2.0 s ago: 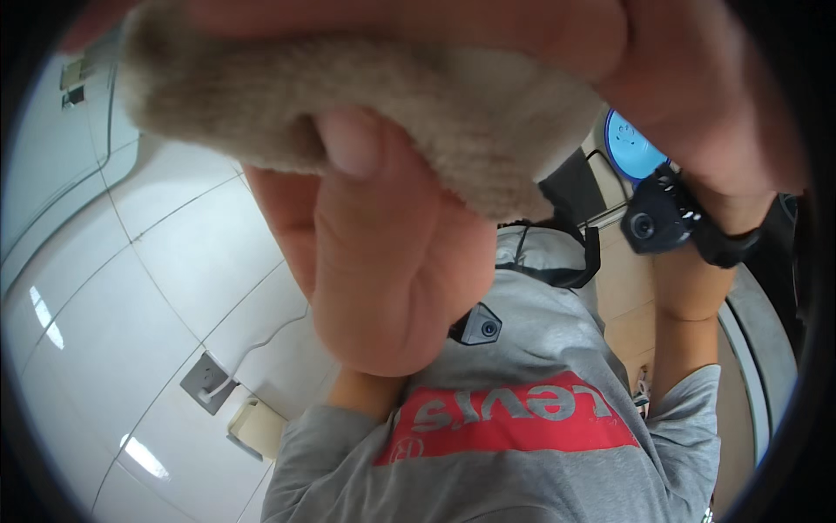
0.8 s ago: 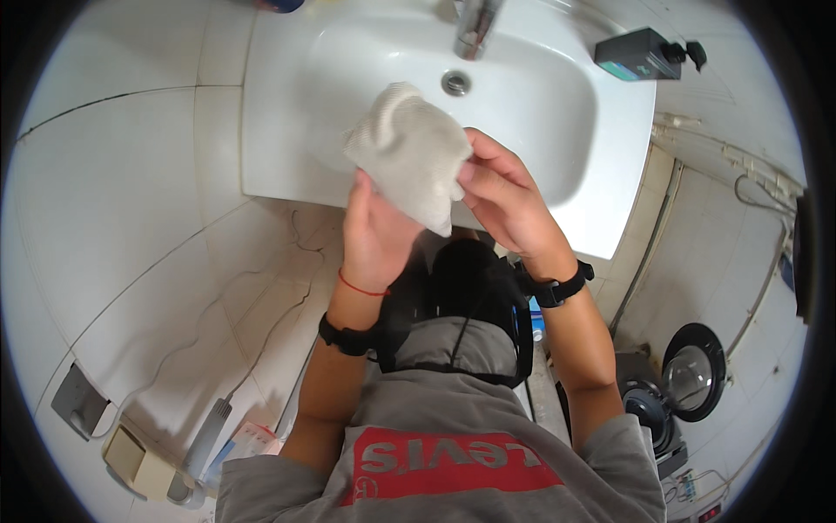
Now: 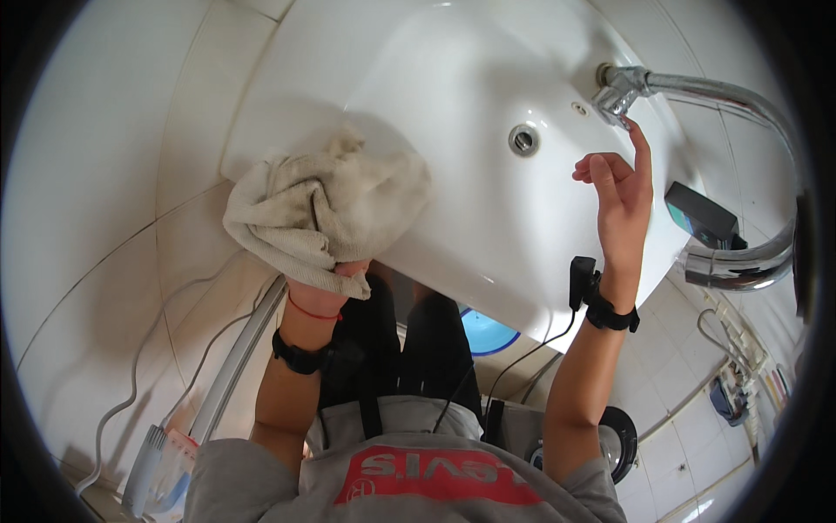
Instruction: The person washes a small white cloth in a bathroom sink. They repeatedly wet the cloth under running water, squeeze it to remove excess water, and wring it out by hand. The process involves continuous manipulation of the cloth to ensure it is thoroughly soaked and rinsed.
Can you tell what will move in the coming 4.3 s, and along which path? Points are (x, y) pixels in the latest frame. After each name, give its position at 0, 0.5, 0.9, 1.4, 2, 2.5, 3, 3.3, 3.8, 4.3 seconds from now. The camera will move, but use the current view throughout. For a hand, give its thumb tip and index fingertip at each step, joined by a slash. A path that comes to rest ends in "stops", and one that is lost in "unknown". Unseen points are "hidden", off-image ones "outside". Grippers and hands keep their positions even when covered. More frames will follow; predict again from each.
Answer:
small white cloth: (327, 209) (385, 182) (497, 194) (532, 206) (565, 227) (605, 239) (638, 254) (629, 248) (627, 240) (574, 239)
left hand: (282, 208)/(324, 192) (339, 178)/(392, 174) (472, 222)/(462, 156) (472, 220)/(448, 166) (441, 216)/(450, 183) (412, 190)/(418, 169) (399, 198)/(400, 181) (387, 205)/(391, 186) (400, 210)/(406, 190) (503, 196)/(512, 186)
right hand: (596, 158)/(623, 122) (541, 223)/(543, 190) (515, 257)/(550, 189) (591, 261)/(592, 236) (618, 265)/(613, 225) (663, 293)/(660, 256) (679, 338)/(685, 304) (675, 334)/(680, 302) (658, 312)/(659, 281) (640, 295)/(633, 261)

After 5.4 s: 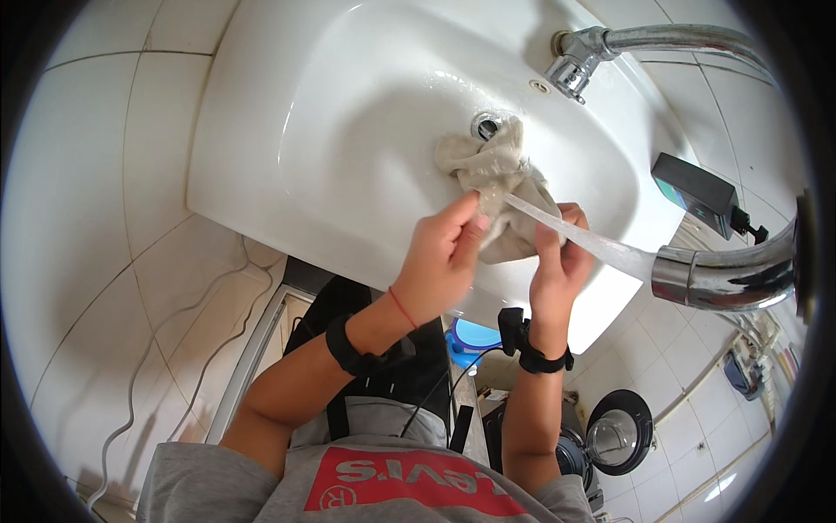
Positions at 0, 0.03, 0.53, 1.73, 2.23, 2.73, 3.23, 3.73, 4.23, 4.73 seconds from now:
small white cloth: (496, 183) (496, 181) (494, 168) (490, 196) (490, 177) (486, 167) (486, 169) (482, 181) (488, 171) (473, 160)
left hand: (483, 216)/(486, 217) (485, 222)/(490, 221) (490, 237)/(506, 221) (463, 204)/(479, 188) (480, 247)/(497, 246) (487, 225)/(502, 226) (491, 230)/(515, 199) (474, 230)/(498, 205) (473, 186)/(508, 171) (465, 212)/(447, 170)
right hand: (540, 225)/(539, 233) (538, 219)/(537, 230) (502, 207)/(504, 230) (528, 211)/(524, 239) (502, 201)/(502, 213) (487, 214)/(487, 225) (525, 188)/(518, 208) (511, 197)/(510, 219) (467, 226)/(466, 236) (480, 194)/(503, 151)

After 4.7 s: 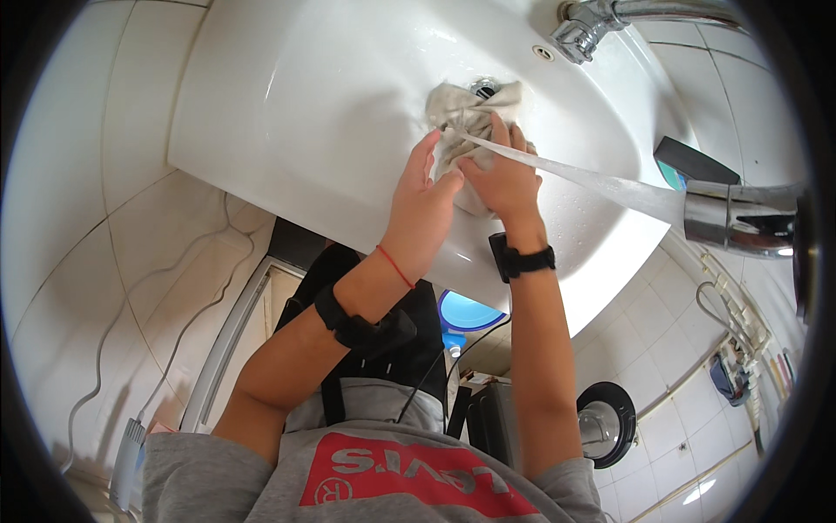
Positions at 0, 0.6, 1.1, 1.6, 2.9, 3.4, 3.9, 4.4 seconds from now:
small white cloth: (468, 124) (502, 196) (507, 176) (489, 176) (516, 181) (520, 170) stops
left hand: (457, 172)/(439, 131) (520, 154)/(487, 124) (473, 142)/(494, 134) (507, 160)/(500, 149) (520, 158)/(515, 158) (542, 177)/(529, 140) (493, 135)/(516, 142) (524, 154)/(521, 139)
right hand: (473, 162)/(499, 119) (522, 156)/(503, 148) (560, 168)/(533, 150) (529, 156)/(513, 149) (543, 147)/(519, 143) (545, 152)/(515, 141) (542, 165)/(535, 159) (567, 152)/(521, 128)

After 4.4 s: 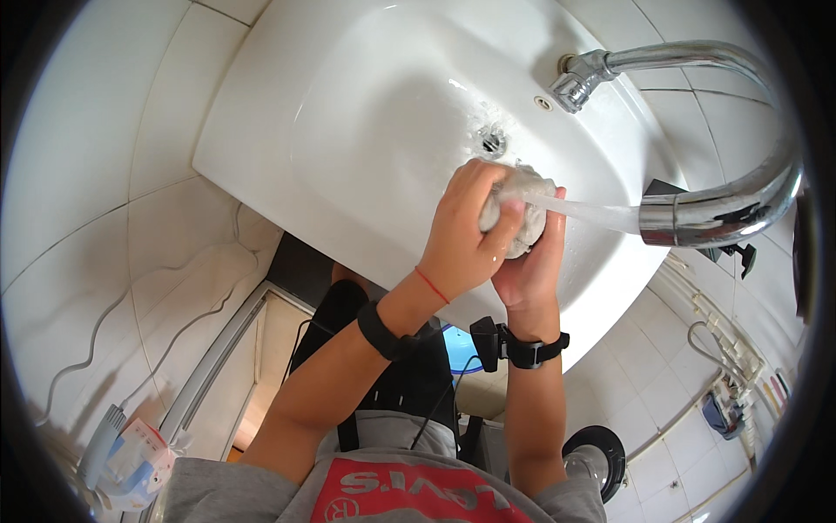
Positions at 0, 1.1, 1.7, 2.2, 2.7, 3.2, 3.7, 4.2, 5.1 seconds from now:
small white cloth: (520, 209) (508, 214) (497, 208) (509, 206) (495, 218) (495, 210) (459, 188) (387, 115) outside
left hand: (520, 192)/(518, 180) (507, 182)/(500, 195) (489, 178)/(491, 195) (516, 229)/(501, 208) (498, 202)/(485, 198) (504, 190)/(481, 197) (460, 123)/(458, 159) (342, 58)/(399, 68) outside
right hand: (559, 193)/(520, 171) (543, 197)/(514, 182) (516, 190)/(502, 193) (542, 208)/(511, 182) (516, 214)/(503, 202) (528, 205)/(499, 200) (572, 202)/(550, 172) (581, 123)/(589, 72) unknown

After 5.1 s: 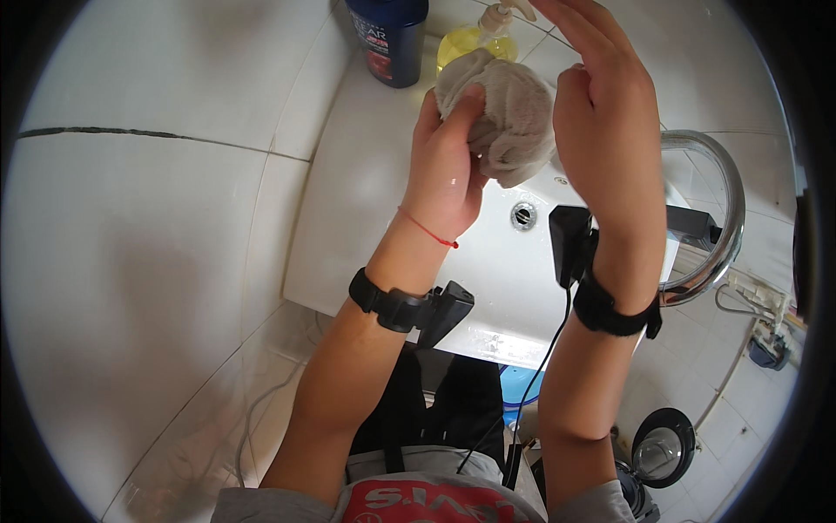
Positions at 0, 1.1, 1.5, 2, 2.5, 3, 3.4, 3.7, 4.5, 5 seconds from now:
small white cloth: (503, 115) (517, 74) (518, 84) (522, 95) (512, 247) (549, 373) (571, 370) (549, 317) (563, 299) (568, 294)
left hand: (474, 90)/(478, 77) (507, 59)/(495, 43) (507, 63)/(498, 46) (508, 67)/(496, 46) (501, 241)/(503, 189) (590, 366)/(571, 363) (597, 386)/(589, 363) (554, 336)/(560, 294) (548, 287)/(539, 284) (562, 280)/(548, 286)
right hand: (587, 87)/(548, 0) (564, 60)/(517, 16) (547, 31)/(505, 0) (603, 73)/(573, 15) (582, 254)/(567, 221) (560, 384)/(588, 376) (588, 402)/(601, 318) (576, 335)/(557, 299) (572, 298)/(581, 289) (578, 282)/(571, 288)

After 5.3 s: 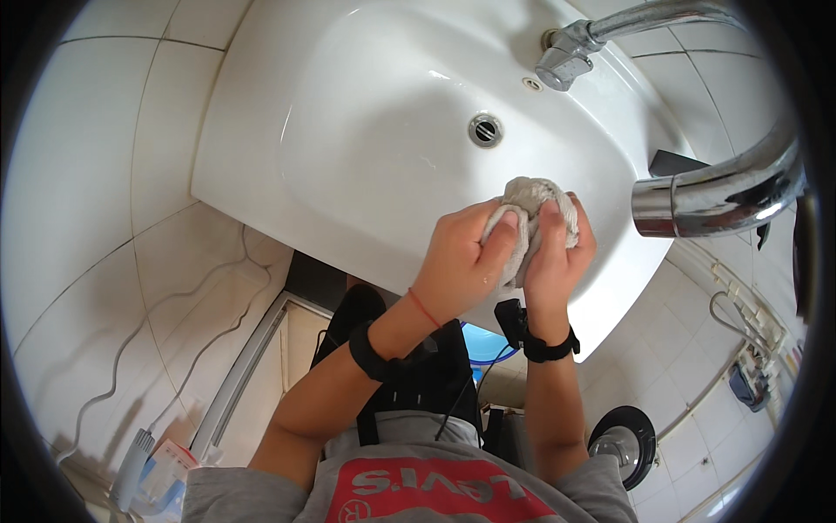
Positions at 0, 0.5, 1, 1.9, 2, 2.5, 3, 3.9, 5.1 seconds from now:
small white cloth: (530, 222) (495, 239) (522, 210) (506, 229) (498, 230) (500, 237) (499, 220) (507, 213) (511, 206)
left hand: (501, 205)/(494, 225) (488, 172)/(492, 201) (435, 209)/(448, 190) (487, 183)/(504, 219) (483, 179)/(503, 214) (482, 185)/(489, 218) (488, 186)/(508, 214) (493, 184)/(495, 212) (489, 206)/(494, 207)
right hand: (544, 206)/(537, 206) (497, 264)/(510, 271) (625, 228)/(598, 187) (509, 211)/(511, 223) (499, 222)/(504, 232) (524, 227)/(516, 240) (500, 217)/(503, 233) (501, 214)/(505, 231) (542, 211)/(547, 191)

